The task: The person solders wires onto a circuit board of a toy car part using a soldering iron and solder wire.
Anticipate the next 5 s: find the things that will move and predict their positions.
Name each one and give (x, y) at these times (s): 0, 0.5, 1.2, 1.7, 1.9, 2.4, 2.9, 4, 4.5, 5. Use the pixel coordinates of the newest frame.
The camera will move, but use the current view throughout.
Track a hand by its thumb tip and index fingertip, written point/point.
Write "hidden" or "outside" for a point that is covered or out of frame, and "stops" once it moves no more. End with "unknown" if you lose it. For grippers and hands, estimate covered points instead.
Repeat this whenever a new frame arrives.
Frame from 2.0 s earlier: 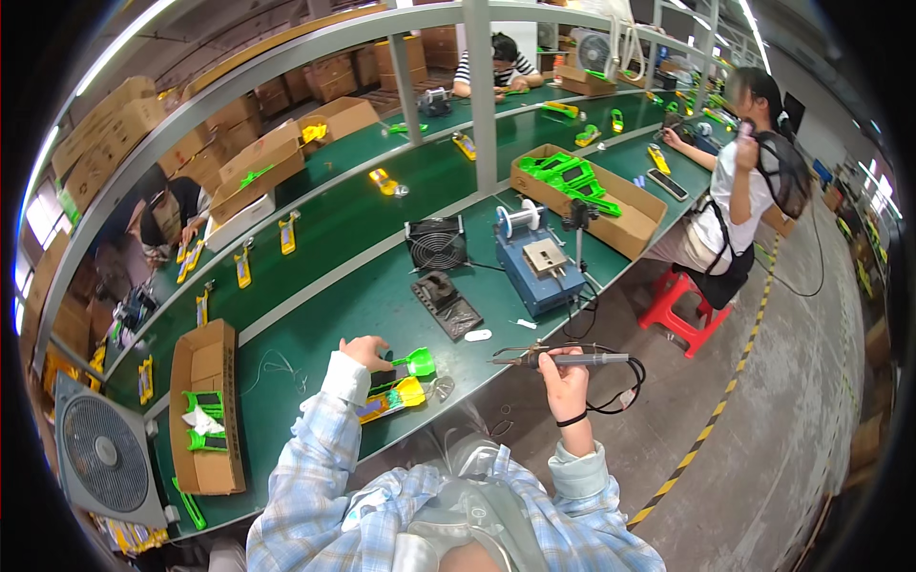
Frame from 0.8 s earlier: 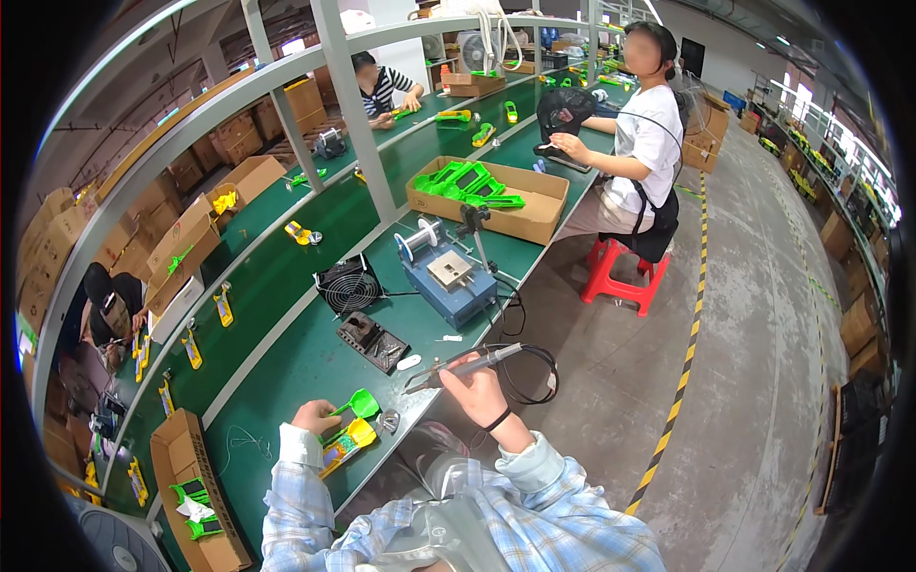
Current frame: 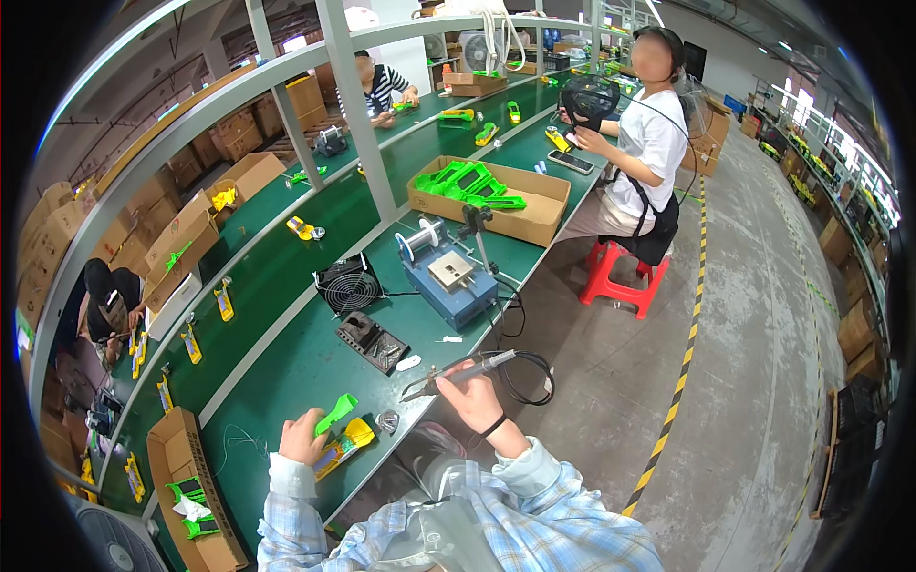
gray soldering iron: (464, 372) (469, 372) (486, 381) (469, 394) (472, 392) (461, 382) (466, 377) (481, 390) (478, 408) (474, 413)
green plastic shell: (332, 416) (349, 435) (312, 413) (261, 285) (265, 270) (274, 272) stops
yellow shell with circuit board: (345, 445) (344, 446) (329, 416) (264, 305) (267, 285) (274, 283) (275, 295) stops
yellow shell with circuit board: (223, 302) (223, 302) (223, 302) (223, 302) (223, 302) (223, 302) (223, 302) (208, 308) (280, 387) (322, 416)
left hand: (326, 432)/(321, 418) (354, 454)/(338, 429) (337, 442)/(318, 422) (272, 321)/(255, 307) (275, 301)/(259, 289) (285, 300)/(268, 291) (238, 310)/(219, 316) (215, 326)/(205, 327) (284, 423)/(270, 409) (325, 452)/(307, 434)
right hand: (439, 382)/(445, 379) (444, 383)/(449, 379) (457, 394)/(463, 387) (451, 405)/(455, 392) (456, 403)/(462, 390) (444, 395)/(452, 383) (453, 384)/(464, 376) (463, 398)/(469, 387) (457, 418)/(462, 409) (452, 422)/(458, 413)

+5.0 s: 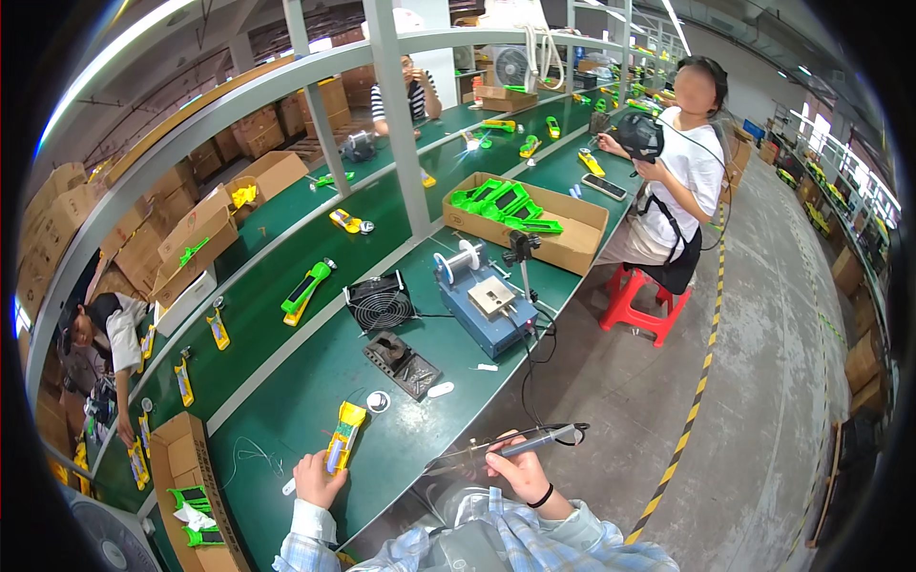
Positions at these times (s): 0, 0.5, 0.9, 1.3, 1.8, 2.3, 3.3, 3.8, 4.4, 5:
gray soldering iron: (511, 449) (507, 449) (502, 445) (519, 451) (498, 446) (482, 445) (466, 446) (476, 448) (493, 448) (481, 442)
yellow shell with circuit board: (343, 438) (340, 444) (345, 437) (342, 434) (368, 412) (350, 457) (345, 467) (345, 467) (371, 454) (371, 454)
left hand: (344, 474)/(325, 455) (318, 458)/(294, 428) (349, 469)/(330, 435) (349, 455)/(334, 429) (380, 438)/(357, 409) (362, 465)/(341, 437) unknown
right hand: (489, 457)/(494, 447) (483, 457)/(488, 449) (480, 455)/(485, 447) (491, 463)/(496, 453) (481, 455)/(486, 441) (470, 452)/(471, 439) (452, 451)/(452, 439) (464, 452)/(467, 441) (475, 454)/(480, 443) (462, 452)/(467, 441)

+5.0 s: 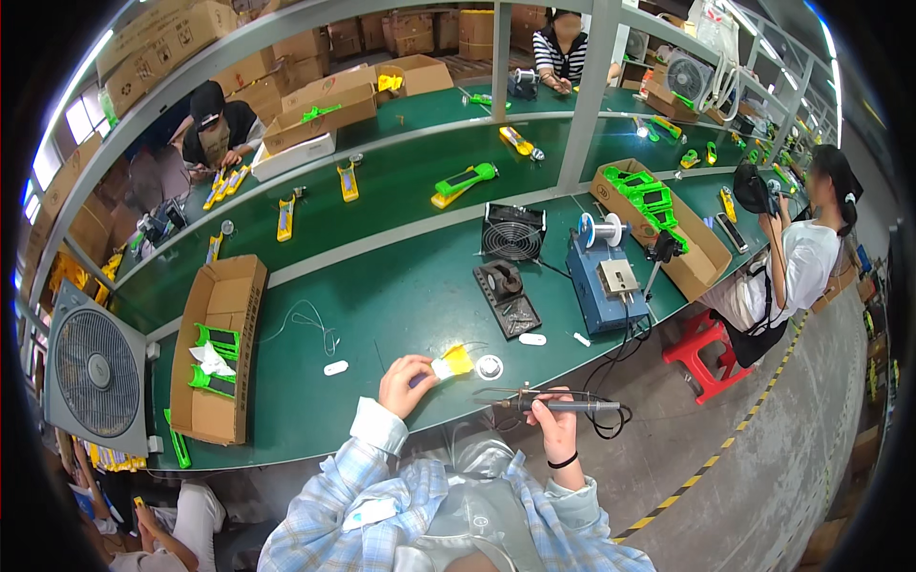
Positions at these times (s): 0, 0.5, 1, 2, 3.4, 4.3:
gray soldering iron: (555, 405) (539, 356) (537, 359) (547, 367) (553, 379) (553, 381)
yellow shell with circuit board: (438, 369) (436, 371) (444, 378) (454, 383) (456, 390) (457, 390)
left hand: (433, 381)/(427, 376) (429, 393)/(426, 360) (432, 397)/(434, 368) (451, 381)/(447, 380) (454, 397)/(450, 395) (449, 394)/(450, 387)
right hand: (534, 406)/(542, 397) (520, 351)/(527, 345) (525, 355)/(534, 349) (543, 361)/(545, 354) (544, 377)/(548, 369) (541, 378)/(544, 370)

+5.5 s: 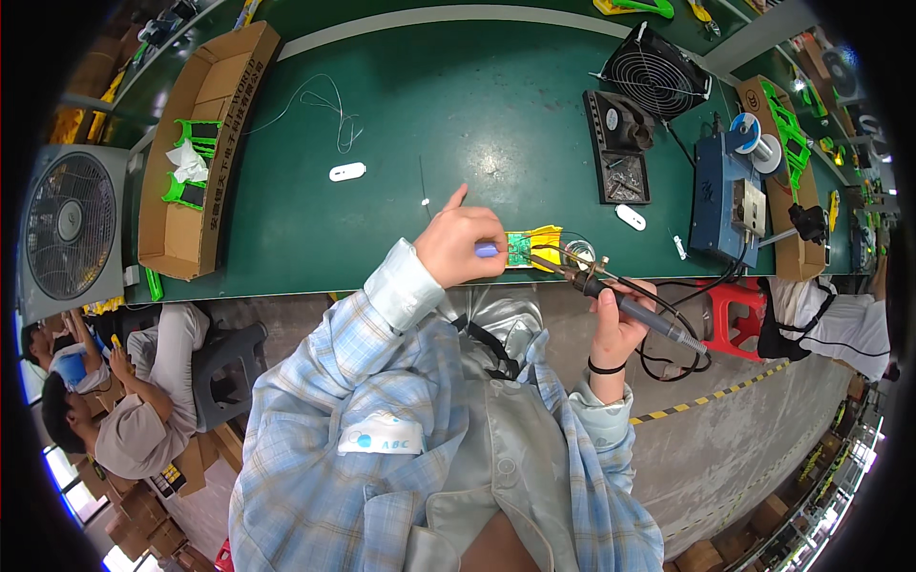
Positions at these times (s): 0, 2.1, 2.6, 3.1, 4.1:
gray soldering iron: (618, 299) (625, 257) (635, 275) (650, 289) (638, 285)
left hand: (498, 255)/(494, 251) (499, 255)/(496, 252) (501, 255)/(495, 251) (474, 238)/(468, 226) (491, 260)/(487, 256)
right hand: (604, 292)/(622, 281) (593, 250)/(605, 250) (603, 266)/(617, 263) (619, 280)/(632, 275) (613, 275)/(629, 263)

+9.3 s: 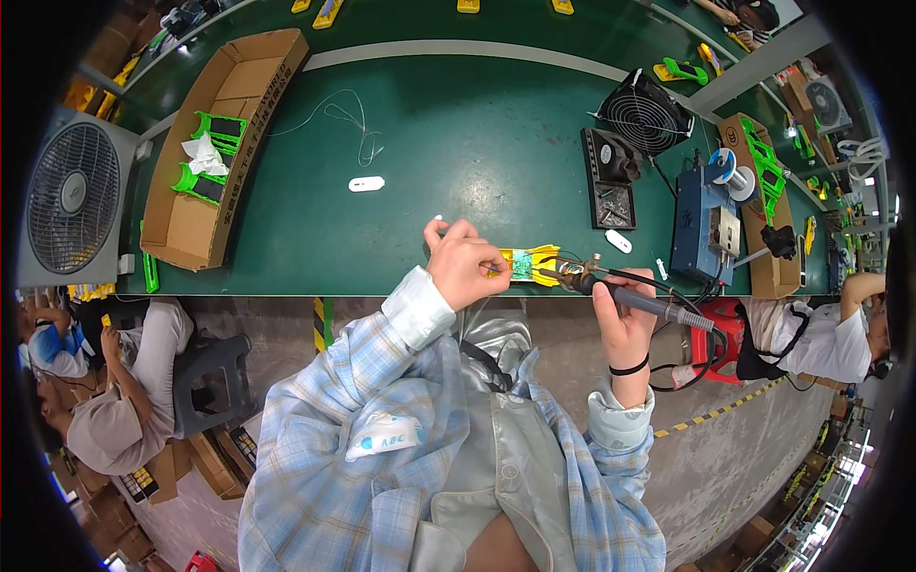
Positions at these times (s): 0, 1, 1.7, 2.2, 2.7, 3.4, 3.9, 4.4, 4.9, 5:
gray soldering iron: (627, 296) (667, 336) (653, 321) (649, 332) (647, 341) (659, 327) (667, 334) (672, 339) (674, 326) (674, 321)
green plastic shell: (200, 186) (200, 186) (181, 191) (432, 114) (499, 183) (503, 218) stops
left hand: (501, 275)/(496, 274) (334, 173)/(323, 150) (180, 198)/(179, 209) (405, 128)/(396, 129) (485, 175)/(471, 172) (534, 250)/(526, 242) (535, 261)/(526, 253) (529, 255)/(523, 248) stops
right hand: (595, 288)/(610, 280) (648, 322)/(659, 317) (639, 305)/(644, 302) (629, 317)/(641, 314) (623, 328)/(635, 324) (642, 313)/(656, 309) (648, 321)/(663, 317) (650, 324)/(663, 319) (657, 309)/(670, 307) (660, 304)/(671, 302)

